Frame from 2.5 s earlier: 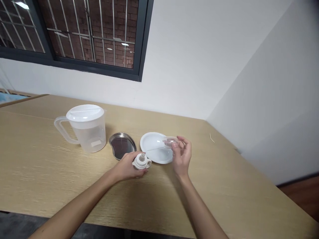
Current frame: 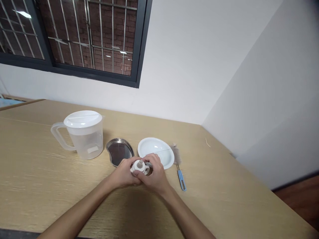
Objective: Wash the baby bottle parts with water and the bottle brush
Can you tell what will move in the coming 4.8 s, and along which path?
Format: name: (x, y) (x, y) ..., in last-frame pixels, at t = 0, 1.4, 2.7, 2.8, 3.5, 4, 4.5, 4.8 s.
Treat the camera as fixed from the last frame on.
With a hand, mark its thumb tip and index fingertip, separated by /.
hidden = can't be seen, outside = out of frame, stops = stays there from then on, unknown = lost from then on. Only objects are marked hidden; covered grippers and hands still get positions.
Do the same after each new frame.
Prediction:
white screw collar ring: (140, 167) (139, 167) (144, 160) (144, 160) (145, 156) (148, 158) (161, 149) (174, 143)
clear silicone nipple: (141, 163) (140, 163) (145, 153) (145, 153) (148, 150) hidden hidden hidden
bottle straw with vent disc: hidden hidden (141, 169) (141, 169) (142, 162) (143, 161) (138, 155) (131, 153)
left hand: (139, 179)/(145, 165) (141, 178)/(148, 163) (141, 180)/(145, 167) (142, 179)/(145, 167) (143, 168)/(140, 164) (144, 169)/(141, 171) (139, 161)/(140, 163) (131, 154)/(131, 154)
right hand: (136, 171)/(142, 164) (140, 171)/(142, 155) (144, 163)/(142, 158) (145, 163)/(143, 157) (147, 160)/(148, 153) (152, 155)/(148, 158) (168, 147)/(160, 147) (180, 143)/(172, 142)

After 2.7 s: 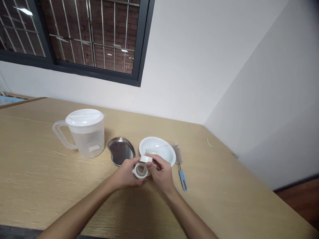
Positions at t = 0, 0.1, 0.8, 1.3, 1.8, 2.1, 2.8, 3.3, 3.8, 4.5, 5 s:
white screw collar ring: (146, 159) (146, 160) (148, 155) (151, 157) (164, 149) (177, 142) (184, 142) (185, 141) (179, 142) (162, 147) (162, 146)
clear silicone nipple: (148, 153) (147, 153) (151, 150) hidden hidden hidden hidden hidden hidden (162, 144) (164, 144)
bottle straw with vent disc: (144, 169) (143, 169) (144, 162) (146, 161) (140, 155) (133, 152) (154, 146) (162, 156) (166, 158) hidden hidden
left hand: (144, 179)/(147, 167) (144, 179)/(147, 167) (145, 167)/(142, 163) (147, 168)/(144, 170) (142, 161)/(142, 162) (134, 154)/(134, 153) (156, 146)/(153, 146) (160, 157)/(159, 157) (163, 146)/(159, 149) (157, 155)/(160, 143) (160, 153)/(159, 143)
right hand: (147, 163)/(145, 157) (147, 162)/(145, 156) (150, 159)/(150, 153) (155, 155)/(150, 158) (171, 146)/(163, 147) (183, 142)/(175, 142) (190, 141)/(183, 143) (191, 141)/(183, 142) (183, 142)/(178, 141) (163, 153)/(166, 141) (165, 152)/(166, 140)

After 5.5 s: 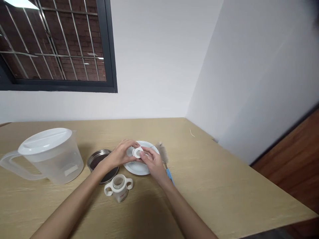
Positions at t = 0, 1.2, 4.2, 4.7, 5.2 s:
white screw collar ring: (138, 153) (142, 155) (131, 154) stops
right hand: (142, 152)/(140, 147) (143, 152)/(145, 148) (164, 146)/(158, 147) (164, 146)/(158, 147) (166, 144)/(159, 148)

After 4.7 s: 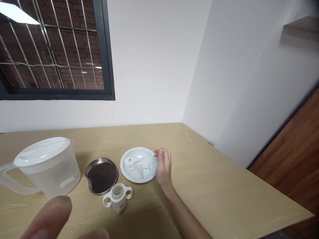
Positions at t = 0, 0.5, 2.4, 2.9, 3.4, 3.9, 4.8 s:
clear plastic pitcher with white lid: (50, 168) (50, 168) (50, 168) (46, 181) (40, 199) (111, 180) (126, 171)

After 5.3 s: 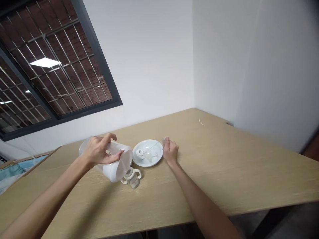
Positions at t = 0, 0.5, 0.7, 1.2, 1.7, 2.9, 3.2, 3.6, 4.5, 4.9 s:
clear plastic pitcher with white lid: (107, 159) (108, 160) (108, 159) (107, 158) (106, 159) (99, 165) (106, 153) (124, 147) (116, 141) (133, 142)
left hand: (121, 151)/(115, 141) (121, 152)/(115, 141) (121, 151)/(115, 140) (119, 150)/(113, 140) (117, 149)/(111, 139) (94, 139)/(90, 141) (106, 131)/(100, 131) (138, 132)/(132, 127) (131, 126)/(124, 122) (149, 127)/(142, 121)
right hand: (168, 139)/(164, 148) (168, 138)/(164, 148) (168, 139)/(164, 148) (167, 139)/(164, 148) (166, 139)/(163, 148) (165, 139)/(162, 147) (168, 137)/(164, 146) (183, 135)/(176, 142) (190, 134)/(183, 139) (190, 133)/(183, 139)

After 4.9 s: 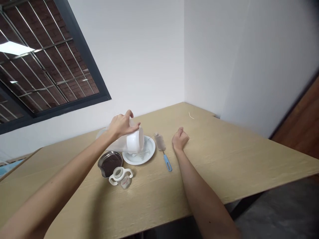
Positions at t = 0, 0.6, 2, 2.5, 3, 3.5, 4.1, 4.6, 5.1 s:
clear plastic pitcher with white lid: (122, 140) (108, 136) (122, 139) (112, 139) (129, 138) (115, 138) (133, 135) (113, 138) (129, 136)
left hand: (139, 123)/(131, 117) (124, 120)/(117, 114) (136, 123)/(129, 117) (128, 124)/(121, 118) (144, 124)/(137, 118) (127, 123)/(121, 118) (142, 122)/(138, 118) (125, 124)/(120, 120) (140, 123)/(136, 118)
right hand: (182, 128)/(174, 134) (182, 128)/(174, 134) (176, 128)/(170, 135) (176, 127)/(170, 134) stops

